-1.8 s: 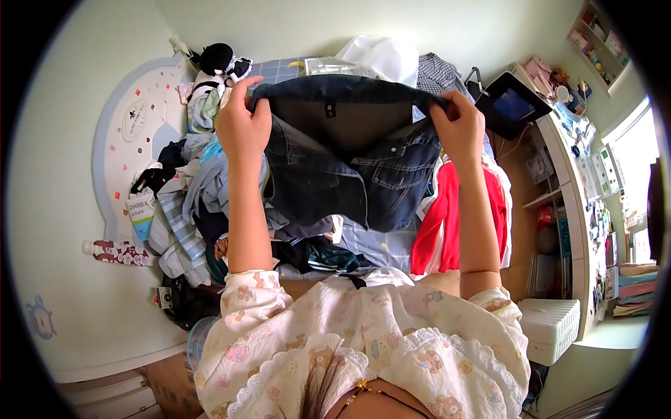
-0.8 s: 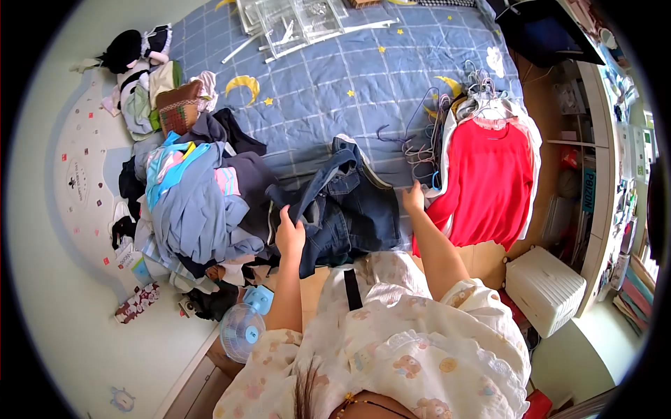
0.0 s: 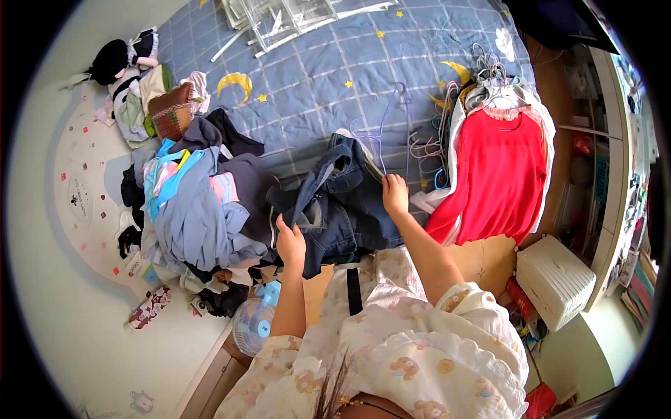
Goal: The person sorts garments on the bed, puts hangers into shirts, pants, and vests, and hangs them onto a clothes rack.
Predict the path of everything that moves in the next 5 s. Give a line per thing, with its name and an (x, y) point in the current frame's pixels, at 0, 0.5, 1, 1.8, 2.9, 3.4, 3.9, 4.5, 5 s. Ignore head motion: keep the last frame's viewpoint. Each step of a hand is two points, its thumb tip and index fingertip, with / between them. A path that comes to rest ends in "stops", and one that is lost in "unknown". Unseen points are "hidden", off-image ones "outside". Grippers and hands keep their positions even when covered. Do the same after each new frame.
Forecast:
dark denim vest: (335, 209) (339, 258) (352, 359) outside outside outside outside outside (496, 418)
purple hanger: (383, 131) (390, 211) (387, 282) (345, 362) (303, 374) (305, 405) (365, 376) (473, 356) (542, 324)
left hand: (293, 225)/(280, 215) (257, 212)/(254, 210) (299, 288)/(292, 284) (321, 418)/outside outside outside outside outside (477, 413)/(479, 416)
right hand: (384, 179)/(386, 180) (456, 254)/(449, 242) (455, 313)/(447, 310) (426, 351)/(417, 331) outside outside outside outside (539, 393)/(545, 393)

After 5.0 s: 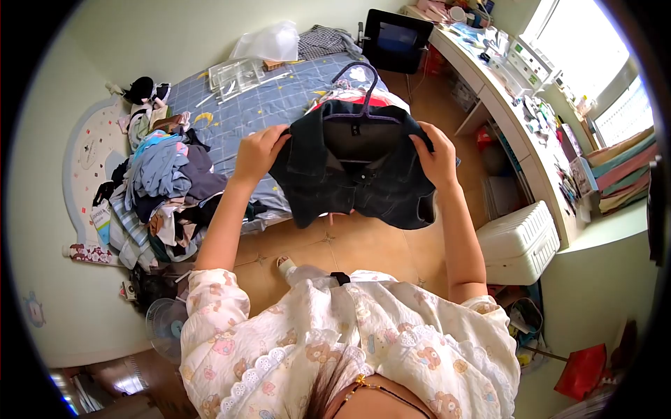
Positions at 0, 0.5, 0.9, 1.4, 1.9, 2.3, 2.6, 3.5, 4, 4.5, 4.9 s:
dark denim vest: (356, 173) (375, 164) (365, 140) (367, 84) (357, 82) (357, 90) (359, 72) (350, 82) (347, 89) (350, 81) (352, 79)
purple hanger: (363, 116) (378, 143) (381, 162) (372, 104) (346, 88) (346, 93) (346, 93) (346, 93) (346, 99) (351, 90) (356, 96)
red sweater on blue hanger: (372, 103) (372, 103) (372, 103) (372, 103) (372, 103) (372, 103) (372, 103) (372, 103) (372, 103) (313, 93) (319, 87)
pink pants on pink hanger: hidden hidden hidden hidden hidden hidden hidden hidden hidden (340, 84) (354, 87)
left hand: (288, 136)/(286, 127) (314, 151)/(310, 146) (316, 154)/(312, 147) (321, 91)/(323, 89) (322, 91)/(315, 74) (326, 98)/(322, 89) (307, 59)/(302, 58) (345, 100)/(345, 98) (341, 96)/(341, 95) (359, 91)/(358, 93) (365, 90)/(366, 93)
right hand: (413, 136)/(418, 125) (420, 143)/(427, 136) (419, 151)/(424, 145) (405, 81)/(407, 75) (383, 80)/(383, 74) (384, 93)/(383, 90) (336, 84)/(318, 87) (346, 90)/(344, 91) (350, 98)/(353, 97) (356, 87)/(359, 88) (371, 92)/(369, 91)

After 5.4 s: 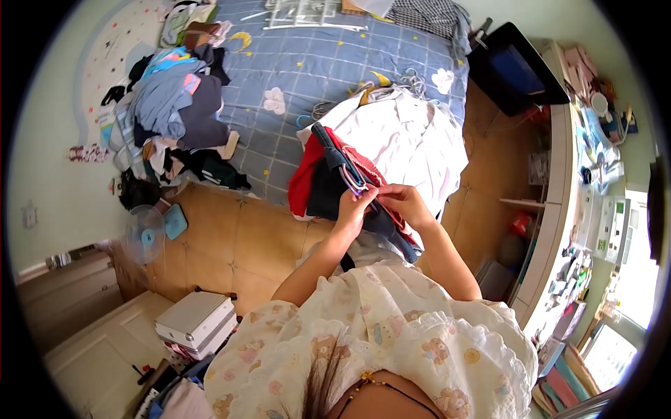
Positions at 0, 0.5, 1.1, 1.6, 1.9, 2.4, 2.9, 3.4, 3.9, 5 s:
dark denim vest: (346, 199) (268, 370) outside outside outside outside outside outside outside outside
purple hanger: (352, 184) (268, 275) (191, 386) outside outside outside outside outside outside outside
red sweater on blue hanger: (306, 176) (243, 225) (163, 360) (229, 415) outside (200, 406) outside outside outside outside
pink pants on pink hanger: (369, 176) (283, 281) (221, 381) (203, 396) (201, 399) (194, 417) outside outside outside outside
left hand: (374, 189)/(372, 189) (274, 278)/(278, 278) (197, 392)/(190, 388) outside outside outside outside outside outside outside
right hand: (381, 199)/(377, 195) (317, 298)/(315, 291) (240, 382)/(229, 375) (203, 400)/(200, 400) (195, 405)/(195, 407) outside outside outside outside outside

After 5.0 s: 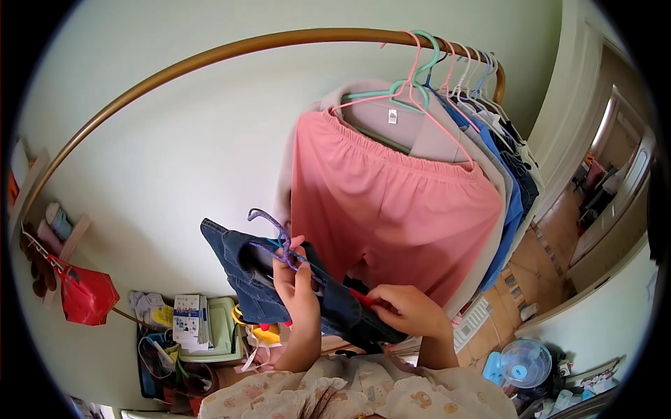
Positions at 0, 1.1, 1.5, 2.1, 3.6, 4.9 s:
dark denim vest: (299, 291) (281, 288) (285, 287) (299, 271) (340, 187) (362, 191)
purple hanger: (285, 251) (266, 257) (268, 255) (287, 236) (364, 86) (395, 96)
red sweater on blue hanger: (362, 299) (362, 210) (363, 211) (374, 194) stops
left hand: (301, 262)/(295, 240) (282, 265)/(272, 238) (285, 260)/(278, 237) (306, 238)/(298, 215) (323, 252)/(328, 223) (350, 298)/(361, 286)
right hand: (377, 305)/(371, 299) (454, 168)/(461, 157) (459, 175)/(466, 163) (371, 307)/(366, 269) (450, 168)/(457, 160) (418, 264)/(424, 243)

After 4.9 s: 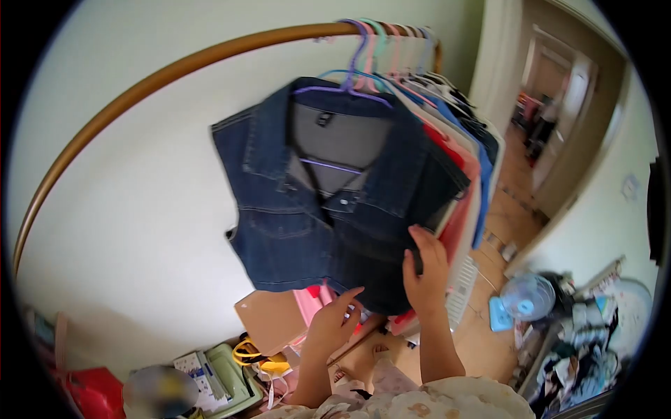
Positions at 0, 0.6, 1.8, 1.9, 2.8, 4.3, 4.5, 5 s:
dark denim vest: (335, 199) (321, 207) stops
left hand: (356, 308)/(361, 292) (483, 370)/(489, 353) unknown
right hand: (413, 251)/(414, 230) (539, 367)/(542, 359) unknown

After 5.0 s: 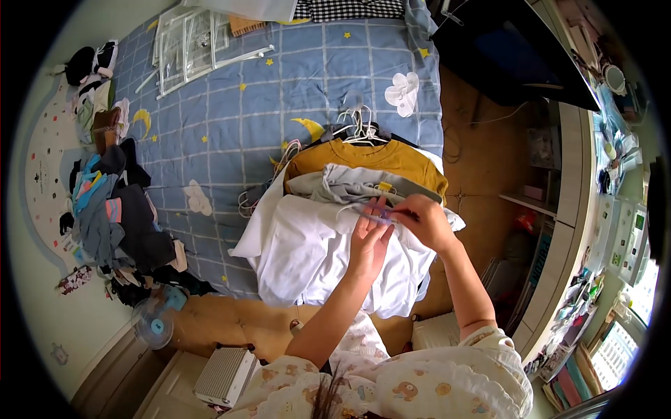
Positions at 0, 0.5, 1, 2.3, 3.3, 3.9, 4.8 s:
white shirt on hanger: (325, 251) (294, 271) (287, 269) (266, 376) outside outside outside
grey drawstring pants on hanger: (356, 189) (357, 247) (346, 251) outside outside outside outside
mustard yellow shirt on hanger: (367, 162) (367, 162) (314, 193) hidden outside outside outside
left hand: (383, 223)/(374, 199) (371, 289)/(366, 277) (366, 294)/(360, 280) outside outside outside outside
right hand: (398, 217)/(398, 210) (389, 155)/(387, 142) (384, 161)/(388, 158) outside outside outside outside

